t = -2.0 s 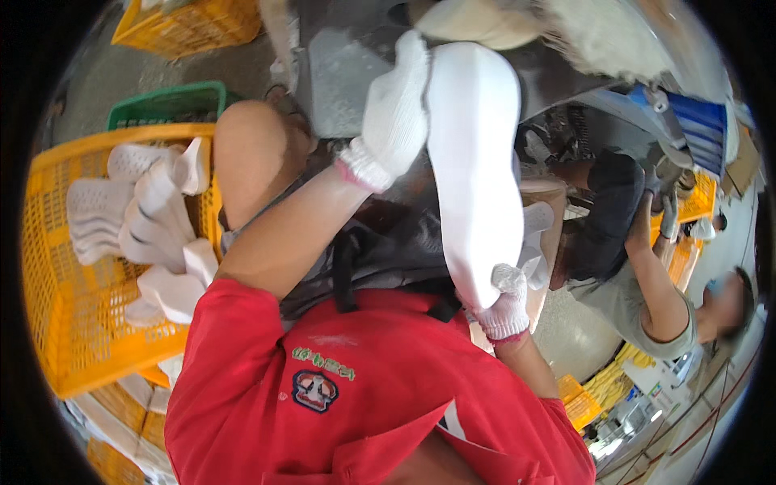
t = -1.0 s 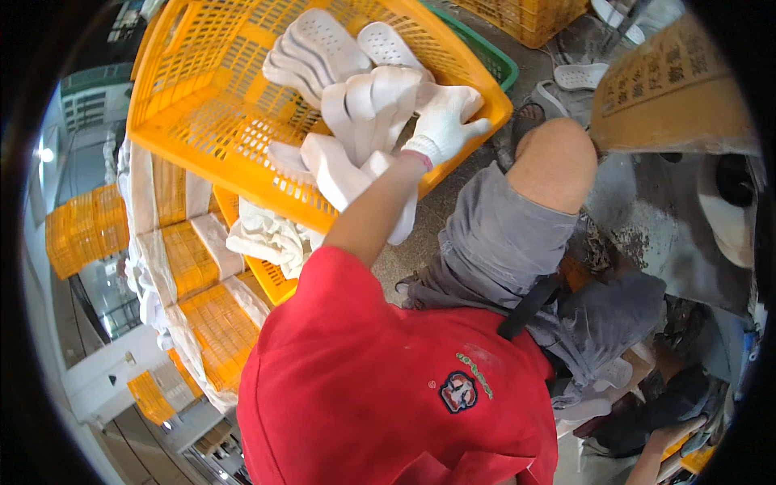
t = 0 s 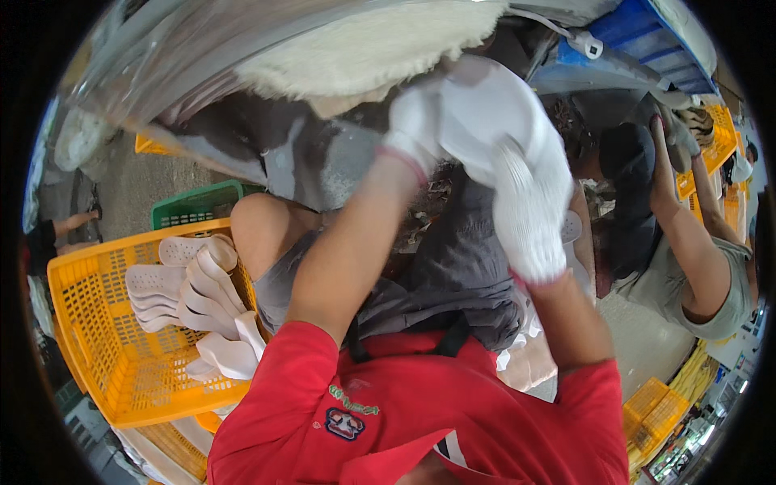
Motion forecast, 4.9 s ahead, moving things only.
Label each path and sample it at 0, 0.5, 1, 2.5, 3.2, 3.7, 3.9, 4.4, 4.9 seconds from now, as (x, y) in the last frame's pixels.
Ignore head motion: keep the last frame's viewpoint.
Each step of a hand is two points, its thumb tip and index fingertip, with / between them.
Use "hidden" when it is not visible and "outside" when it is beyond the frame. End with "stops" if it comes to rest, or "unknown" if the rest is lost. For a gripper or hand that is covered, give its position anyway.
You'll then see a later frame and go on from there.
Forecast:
white shoe sole: (491, 119) (398, 149) (477, 90) (376, 114) (389, 188) (381, 151) (376, 133) (385, 162) (387, 172)
left hand: (434, 83)/(450, 86) (391, 154)/(379, 125) (430, 72)/(439, 78) (376, 103)/(391, 92) (381, 80)/(398, 89) (339, 93)/(385, 88) (339, 87)/(386, 84) (354, 109)/(393, 102) (342, 103)/(366, 100)
right hand: (502, 154)/(514, 116) (438, 75)/(439, 74) (469, 114)/(518, 75) (362, 128)/(389, 119) (359, 189)/(356, 135) (359, 202)/(381, 147) (345, 169)/(376, 126) (373, 220)/(380, 173) (385, 200)/(390, 173)

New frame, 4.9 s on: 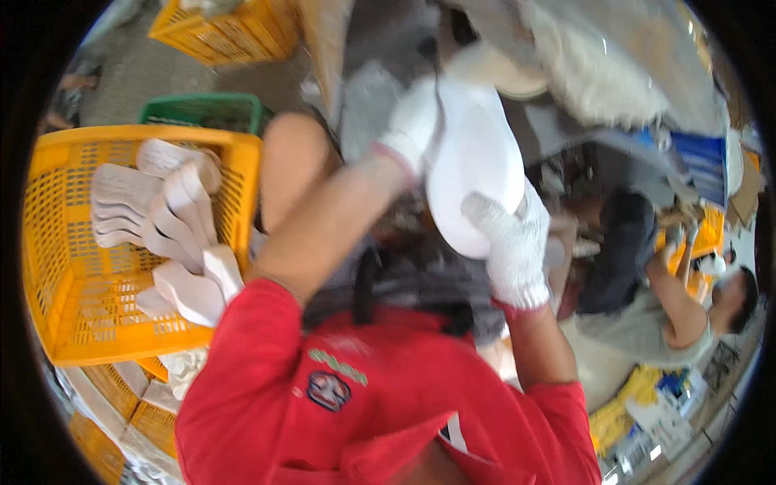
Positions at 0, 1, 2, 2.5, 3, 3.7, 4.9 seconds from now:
white shoe sole: (223, 270) (223, 270) (206, 274) (543, 202) (584, 181) (502, 136) (561, 136)
left hand: (435, 72)/(453, 79) (171, 220)/(154, 219) (220, 264)/(211, 251) (517, 152)/(525, 160) (552, 119)/(560, 120) (499, 129)/(471, 95) (559, 119)/(554, 131)
right hand: (474, 192)/(482, 168) (545, 234)/(553, 218) (428, 278)/(444, 212) (556, 280)/(574, 259) (595, 208)/(612, 189) (566, 112)/(564, 103) (556, 200)/(551, 160)

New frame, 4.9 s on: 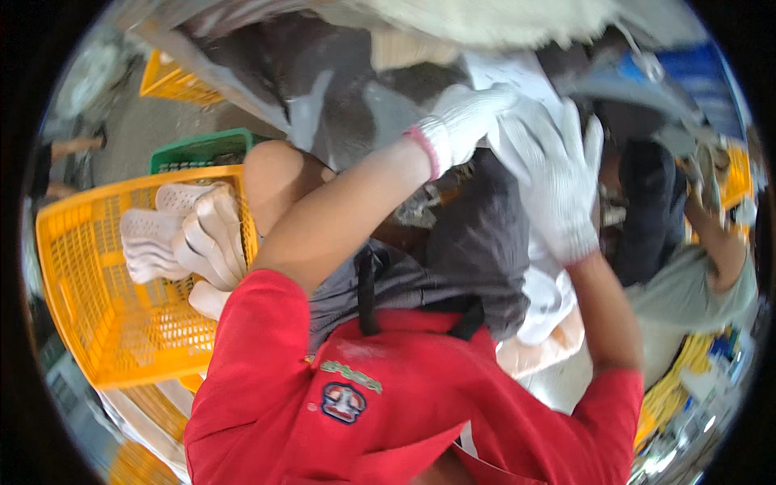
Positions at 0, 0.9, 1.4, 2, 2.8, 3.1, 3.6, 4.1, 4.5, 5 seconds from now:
white shoe sole: (515, 97) (448, 95) (454, 129) (438, 105) (479, 169) (506, 148) hidden hidden hidden hidden
stack of white shoe soles: (211, 239) (211, 239) (211, 239) (211, 239) (211, 239) (211, 239) (221, 228) (185, 259) (185, 255) (209, 248)
white shoe sole: hidden hidden hidden hidden hidden hidden (221, 209) (268, 223) (224, 209) (266, 245)
left hand: (500, 79)/(506, 94) (428, 74)/(447, 60) (394, 47)/(427, 47) (393, 59)/(431, 65) (391, 79)/(434, 73) (405, 91)/(423, 102) (193, 248)/(167, 240) (133, 325)/(104, 312) (133, 323)/(107, 308) (179, 305)/(147, 285)
right hand: (520, 173)/(496, 129) (404, 84)/(427, 84) (406, 162)/(410, 126) (394, 132)/(436, 97) (486, 205)/(484, 182) (533, 224)/(543, 188) (574, 255)/(585, 249) (198, 343)/(153, 273) (176, 337)/(137, 251) (215, 309)/(179, 253)

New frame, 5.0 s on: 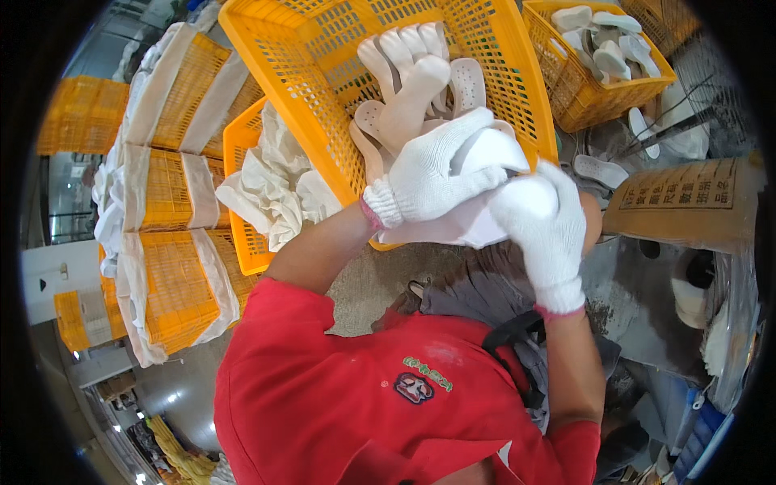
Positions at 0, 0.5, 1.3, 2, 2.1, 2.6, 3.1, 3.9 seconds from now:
white shoe sole: (473, 200) (517, 318) (635, 300) (616, 344) (638, 351) (598, 321) (608, 303) (598, 322)
left hand: (492, 171)/(483, 113) (589, 340)/(600, 301) (656, 276)/(642, 269) (658, 334)/(658, 325) (666, 330)/(663, 326) (647, 327)/(642, 319) (658, 269)/(659, 302) (670, 274)/(669, 297)
right hand: (497, 215)/(542, 165) (635, 314)/(622, 295) (669, 354)/(675, 344) (656, 356)/(661, 355) (657, 363)/(666, 372) (670, 332)/(683, 325) (631, 327)/(654, 314) (638, 317)/(664, 299)

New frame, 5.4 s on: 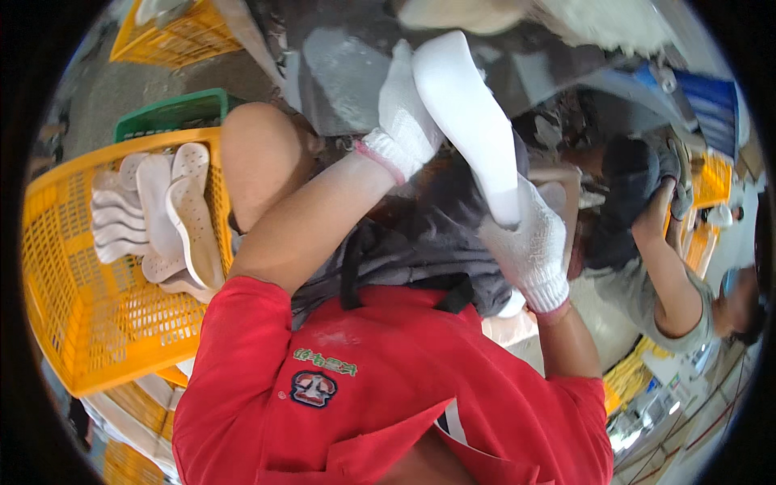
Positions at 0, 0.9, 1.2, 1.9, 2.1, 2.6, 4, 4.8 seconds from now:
white shoe sole: (473, 125) (499, 185) (429, 138) (453, 108) hidden hidden hidden hidden
white shoe sole: hidden hidden (119, 263) (119, 263) (119, 263) (115, 252) (488, 49) (538, 55)
left hand: (396, 52)/(457, 56) (473, 116)/(471, 126) (442, 114)/(430, 105) (477, 86)/(478, 70) (452, 178)/(433, 178) (112, 235)/(116, 257) (431, 21)/(415, 29) (498, 32)/(494, 32)
right hand: (486, 223)/(497, 175) (527, 176)/(523, 141) (459, 145)/(459, 113) (458, 159)/(456, 149) (469, 190)/(466, 179) (517, 196)/(520, 184) (542, 65)/(533, 50) (532, 77)/(580, 58)

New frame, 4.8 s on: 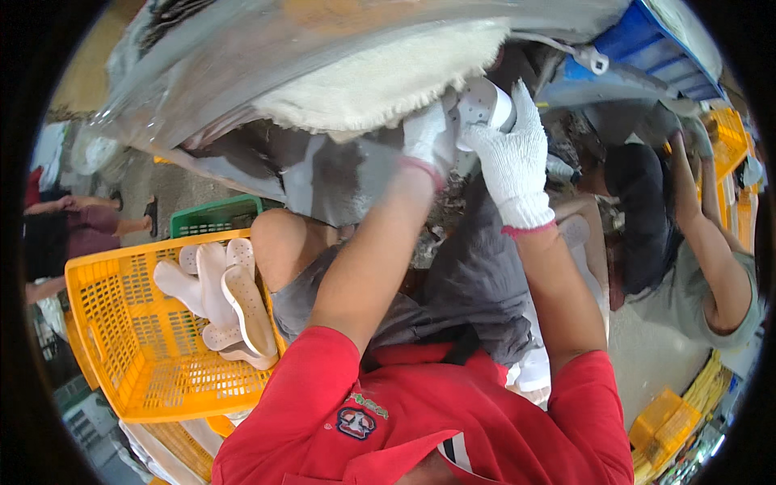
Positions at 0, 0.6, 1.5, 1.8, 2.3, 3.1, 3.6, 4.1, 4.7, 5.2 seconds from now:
white shoe sole: (481, 109) (477, 139) (394, 142) (409, 208) (394, 152) (399, 169) (429, 182) (419, 154) hidden hidden
left hand: (451, 98)/(453, 98) (477, 137)/(470, 141) (385, 124)/(400, 109) (385, 111)/(405, 100) (386, 109)/(409, 103) (379, 121)/(398, 104) (366, 128)/(386, 119) (417, 153)/(415, 144) (380, 252)/(386, 244) (197, 270)/(179, 292)
right hand: (475, 135)/(519, 92) (470, 205)/(468, 166) (381, 162)/(384, 144) (389, 205)/(383, 160) (381, 207)/(398, 166) (388, 229)/(407, 215) (467, 217)/(465, 193) (408, 184)/(403, 163) (455, 233)/(451, 211) (541, 236)/(546, 216)

